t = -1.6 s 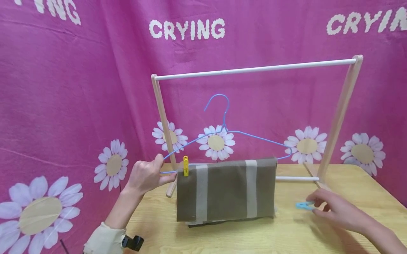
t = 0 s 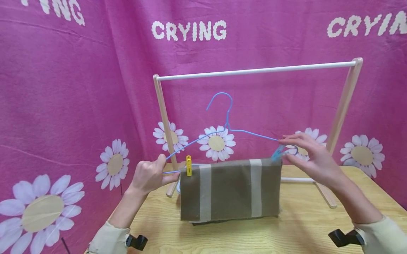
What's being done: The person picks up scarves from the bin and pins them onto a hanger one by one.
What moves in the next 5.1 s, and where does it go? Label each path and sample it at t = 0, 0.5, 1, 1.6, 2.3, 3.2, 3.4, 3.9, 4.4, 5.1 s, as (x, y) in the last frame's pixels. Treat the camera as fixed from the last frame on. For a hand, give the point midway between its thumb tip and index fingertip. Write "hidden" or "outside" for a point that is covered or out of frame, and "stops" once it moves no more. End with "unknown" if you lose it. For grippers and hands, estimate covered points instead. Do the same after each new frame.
olive striped scarf: (230, 190) (233, 191) (235, 192) (235, 191) (237, 192) (236, 192) (235, 191) (237, 194) (237, 197) (239, 194)
blue clothespin: (277, 153) (276, 156) (279, 153) (279, 157) (278, 158) (277, 163) (277, 159) (278, 164) (277, 167) (278, 163)
left hand: (174, 168) (176, 167) (177, 169) (177, 168) (178, 169) (178, 168) (177, 167) (178, 166) (178, 164) (181, 160)
right hand: (281, 149) (279, 153) (284, 154) (282, 157) (281, 155) (275, 159) (281, 156) (288, 154) (289, 159) (293, 156)

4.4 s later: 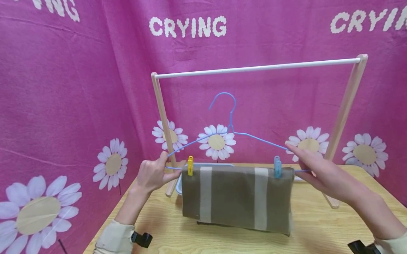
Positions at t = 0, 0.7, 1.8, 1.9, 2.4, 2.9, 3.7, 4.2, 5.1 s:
blue wire hanger: (231, 132) (231, 127) (247, 121) (248, 120) (250, 116) (257, 103) (288, 74) (300, 76) (292, 96)
olive striped scarf: (237, 198) (239, 195) (248, 190) (249, 190) (252, 185) (258, 175) (283, 148) (297, 144) (291, 157)
blue clothespin: (278, 167) (280, 163) (294, 160) (295, 160) (297, 155) (303, 144) (330, 119) (333, 116) (325, 137)
yellow clothespin: (190, 166) (191, 162) (201, 153) (201, 153) (205, 147) (212, 133) (241, 101) (259, 101) (256, 118)
left hand: (177, 165) (180, 160) (176, 152) stops
right hand: (291, 160) (294, 157) (312, 156) (313, 156) (316, 151) (323, 141) (352, 122) (352, 118) (342, 135)

